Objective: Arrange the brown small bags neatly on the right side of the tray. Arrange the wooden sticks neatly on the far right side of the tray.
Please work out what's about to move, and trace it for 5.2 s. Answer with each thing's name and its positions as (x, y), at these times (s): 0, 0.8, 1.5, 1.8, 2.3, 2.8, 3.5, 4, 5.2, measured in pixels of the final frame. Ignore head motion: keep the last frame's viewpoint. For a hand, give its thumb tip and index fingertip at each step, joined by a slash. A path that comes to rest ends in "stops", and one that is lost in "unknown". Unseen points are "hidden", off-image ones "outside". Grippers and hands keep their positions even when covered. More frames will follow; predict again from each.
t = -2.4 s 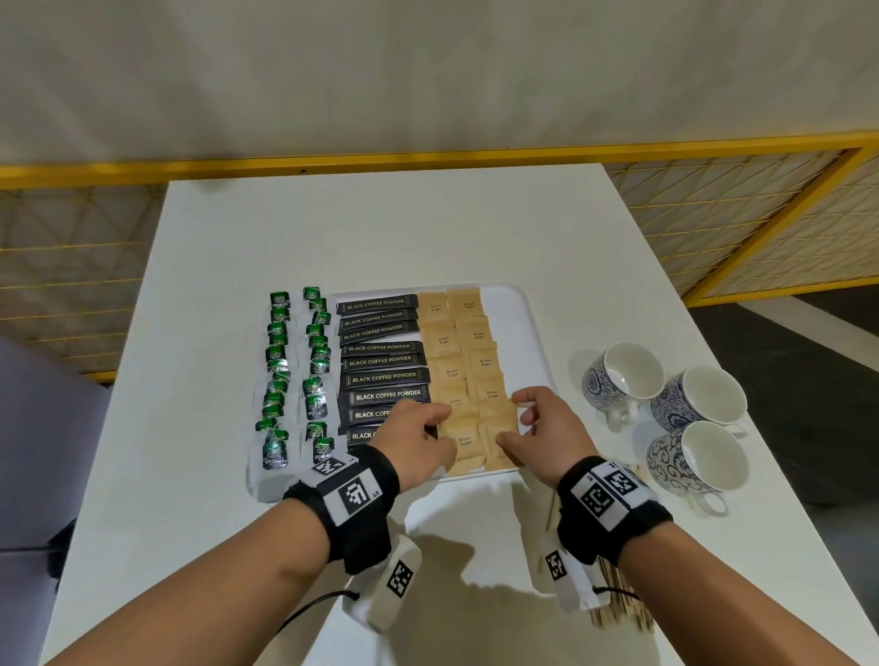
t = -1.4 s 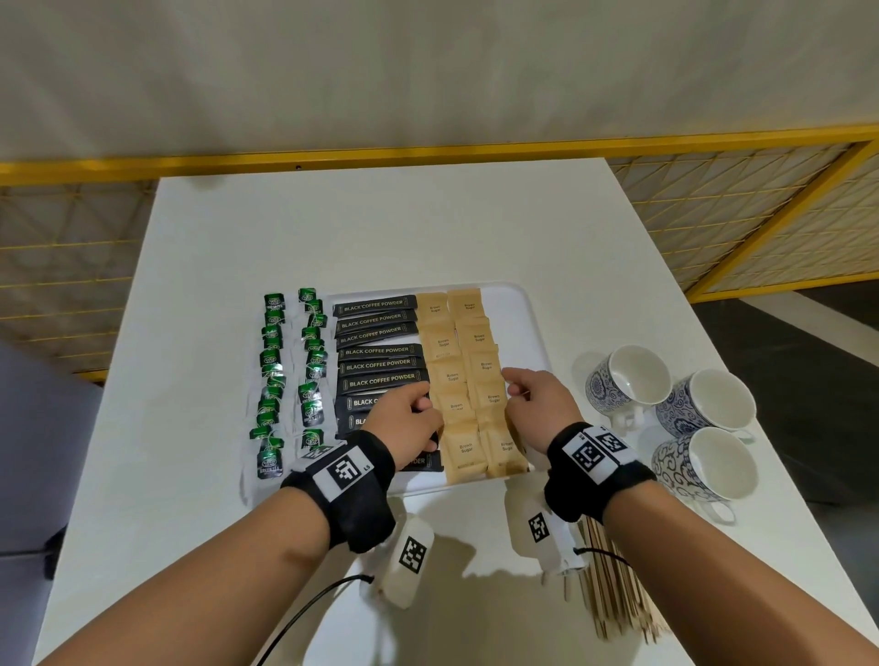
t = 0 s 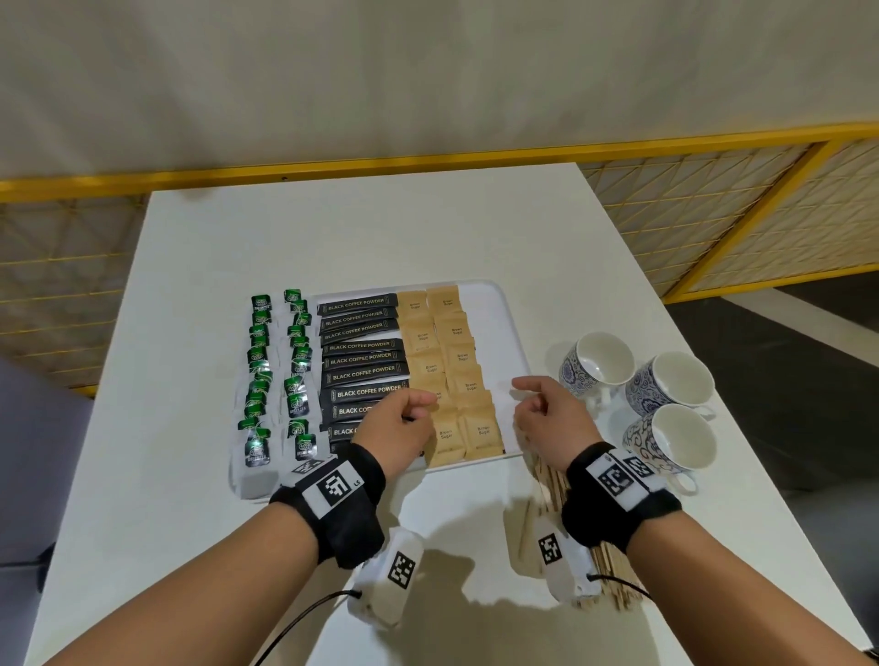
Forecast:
bundle of wooden sticks: (584, 533) (584, 533) (580, 545) (537, 552) (499, 545) (526, 557) (510, 544) (504, 541) (511, 532)
left hand: (424, 418)/(437, 399) (530, 515)/(523, 486) (556, 544)/(562, 521) (508, 576)/(529, 566) (448, 547)/(438, 507) (495, 578)/(513, 469) (484, 547)/(483, 508) (475, 531)/(473, 502) (487, 539)/(483, 525)
right hand: (531, 406)/(512, 384) (645, 538)/(637, 504) (568, 549)/(573, 514) (517, 592)/(532, 527) (524, 560)/(502, 495) (510, 619)/(528, 479) (519, 555)/(506, 511) (515, 537)/(501, 505) (519, 524)/(518, 507)

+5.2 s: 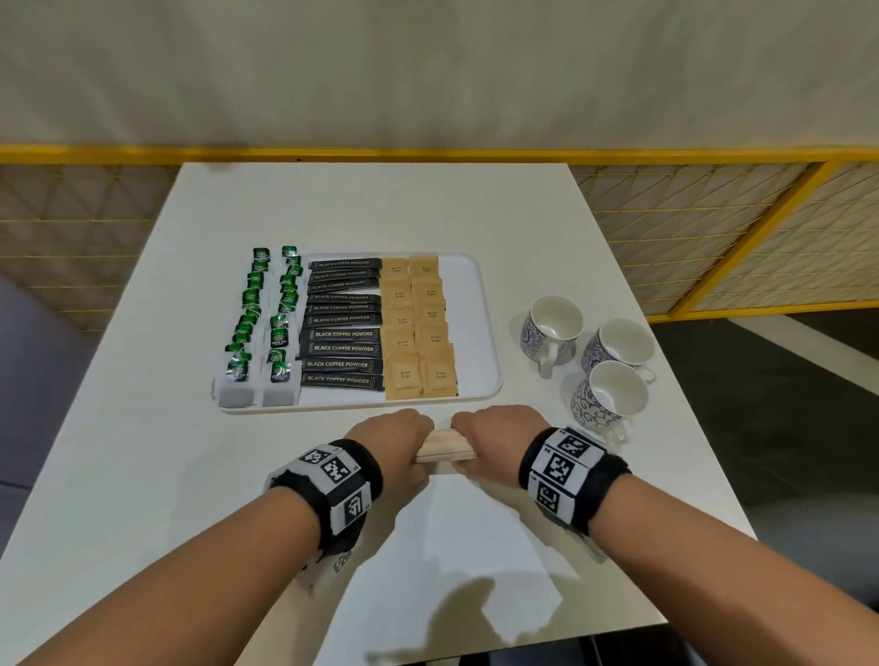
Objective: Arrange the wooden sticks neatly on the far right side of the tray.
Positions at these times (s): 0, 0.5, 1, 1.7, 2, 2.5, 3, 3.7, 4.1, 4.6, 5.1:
bundle of wooden sticks: (444, 445) (429, 391) (406, 407) (407, 388) (409, 392) (410, 385) (398, 366) (420, 346) (432, 305) (447, 269) (462, 269)
bundle of wooden sticks: hidden hidden hidden hidden hidden hidden hidden (361, 343) (372, 352) (367, 319) (349, 306)
left hand: (428, 460)/(427, 450) (466, 414)/(457, 401) (432, 404)/(441, 404) (420, 398)/(430, 391) (432, 428)/(442, 404) (423, 388)/(434, 396) (399, 361)/(420, 359) (387, 345)/(401, 346) (392, 356)/(403, 362) (385, 325)/(396, 333) (366, 312)/(362, 314)
right hand: (457, 448)/(460, 436) (410, 361)/(422, 349) (389, 367)/(377, 391) (371, 377)/(377, 363) (382, 395)/(381, 387) (392, 358)/(375, 375) (393, 341)/(379, 349) (407, 330)/(394, 339) (412, 289)/(415, 291) (427, 271)/(428, 273) (457, 283)/(473, 278)

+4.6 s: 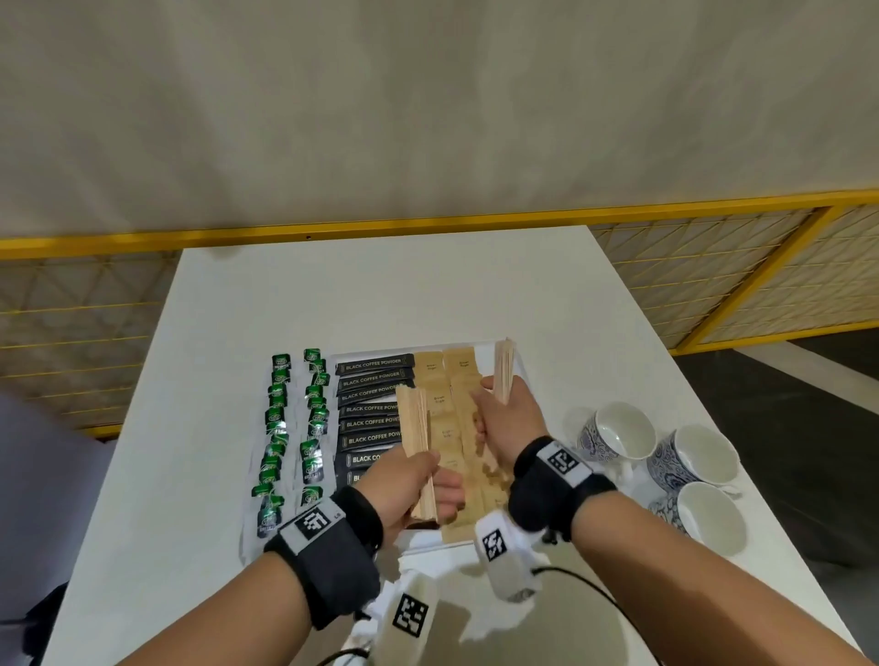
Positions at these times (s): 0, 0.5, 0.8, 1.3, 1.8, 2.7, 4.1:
bundle of wooden sticks: (501, 384) (502, 363) (497, 376) (502, 390) stops
bundle of wooden sticks: (416, 449) (391, 429) (403, 430) (404, 434) (400, 436) (407, 435) (543, 452)
left hand: (438, 455)/(451, 465) (411, 435)/(406, 437) (423, 436)/(423, 441) (426, 440)/(424, 448) (422, 441)/(422, 445) (428, 443)/(427, 453) (544, 503)/(544, 511)
right hand: (478, 386)/(478, 385) (498, 378)/(513, 369) (494, 383)/(517, 374) (507, 442)/(518, 392) (511, 428)/(513, 386) (524, 447)/(505, 448) (526, 420)/(522, 428)

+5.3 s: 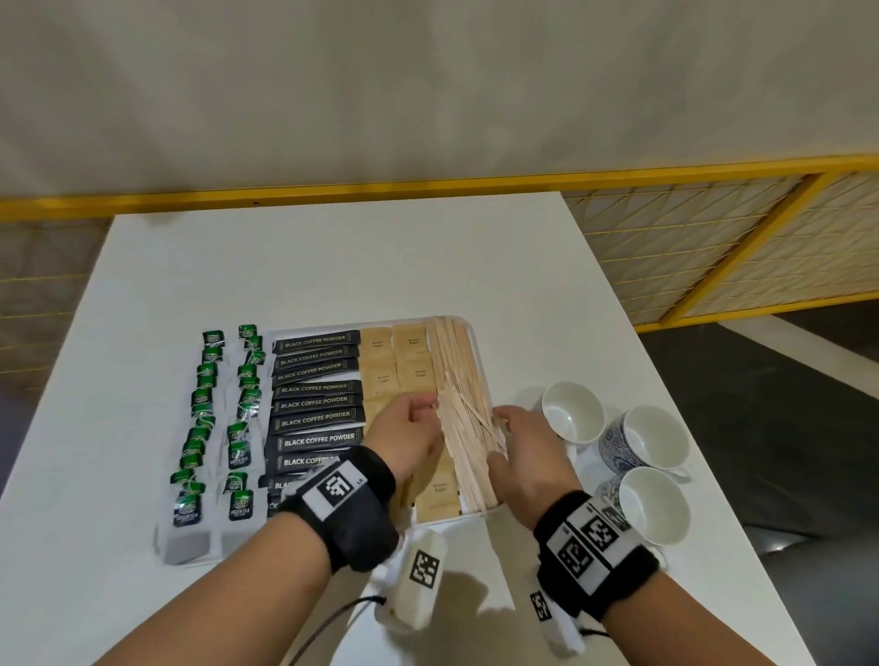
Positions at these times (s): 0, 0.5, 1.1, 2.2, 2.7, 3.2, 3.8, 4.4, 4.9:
left hand: (434, 419)/(438, 399) (431, 375)/(443, 348) (433, 384)/(453, 364) (439, 383)/(462, 372) (443, 387)/(465, 364) (444, 386)/(465, 365) (448, 387)/(471, 370) (429, 396)/(456, 372) (374, 400)/(387, 401)
right hand: (493, 451)/(492, 409) (505, 484)/(508, 453) (515, 468)/(505, 456) (495, 455)/(495, 444) (489, 510)/(502, 480) (472, 509)/(496, 478) (505, 501)/(508, 491) (486, 477)/(502, 479) (477, 483)/(472, 483)

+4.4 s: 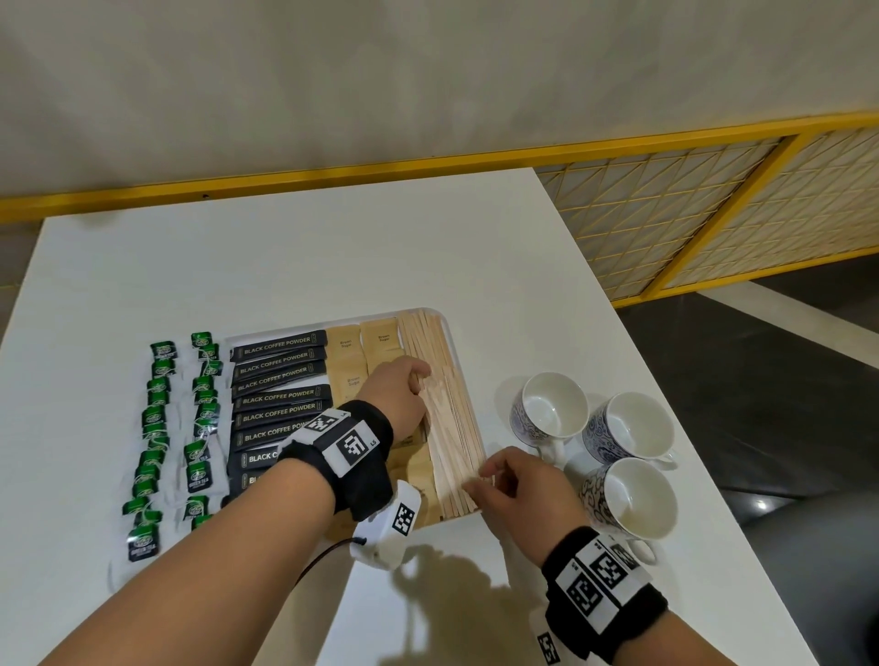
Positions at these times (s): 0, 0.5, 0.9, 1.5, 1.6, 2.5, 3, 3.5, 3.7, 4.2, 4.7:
left hand: (403, 397)/(431, 369) (341, 408)/(355, 408) (348, 529)/(362, 465) (393, 505)/(359, 475) (401, 495)/(366, 463) (427, 372)/(442, 354) (423, 379)/(452, 357) (426, 382)/(456, 361) (427, 380)/(457, 359) (428, 382)/(452, 364) (350, 391)/(375, 375)
right hand: (466, 480)/(482, 481) (456, 487)/(451, 488) (406, 511)/(401, 495) (459, 502)/(454, 497) (466, 498)/(458, 495) (480, 472)/(493, 492) (481, 464)/(498, 487) (500, 480)/(497, 464) (506, 482)/(497, 466) (459, 511)/(485, 477) (488, 500)/(495, 477)

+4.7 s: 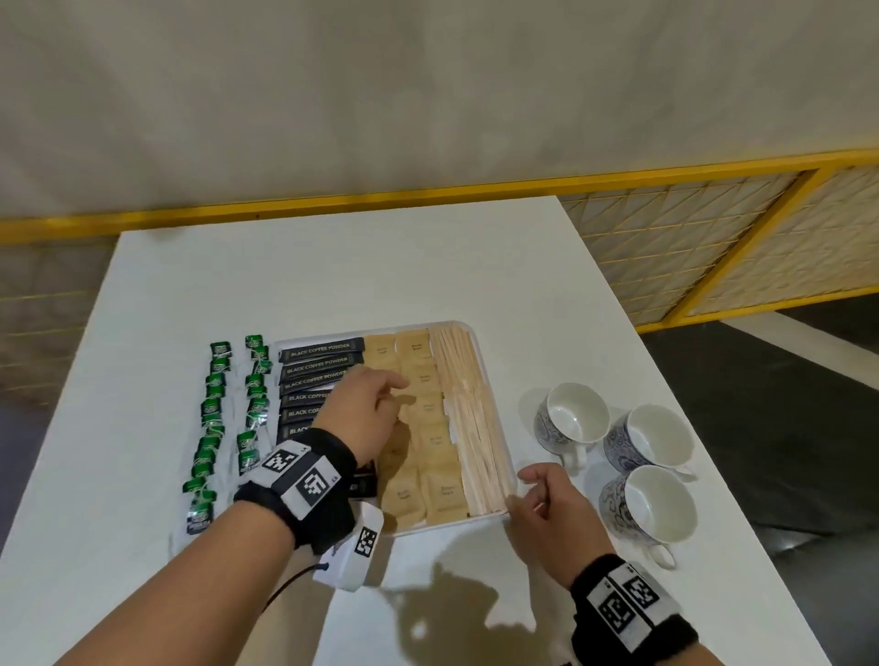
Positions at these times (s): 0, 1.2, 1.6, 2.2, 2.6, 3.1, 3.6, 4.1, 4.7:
left hand: (388, 391)/(410, 378) (320, 511)/(334, 494) (345, 495)/(343, 457) (355, 422)/(339, 379) (353, 400)/(341, 359) (358, 382)/(340, 339) (161, 456)/(162, 435) (154, 555)/(179, 541) (178, 540)/(189, 538)
right hand: (512, 501)/(519, 479) (504, 503)/(517, 477) (502, 498)/(516, 475) (506, 493)/(514, 476) (519, 491)/(517, 473) (522, 489)/(517, 474) (528, 480)/(518, 467) (528, 475)/(513, 495) (519, 487)/(511, 494)

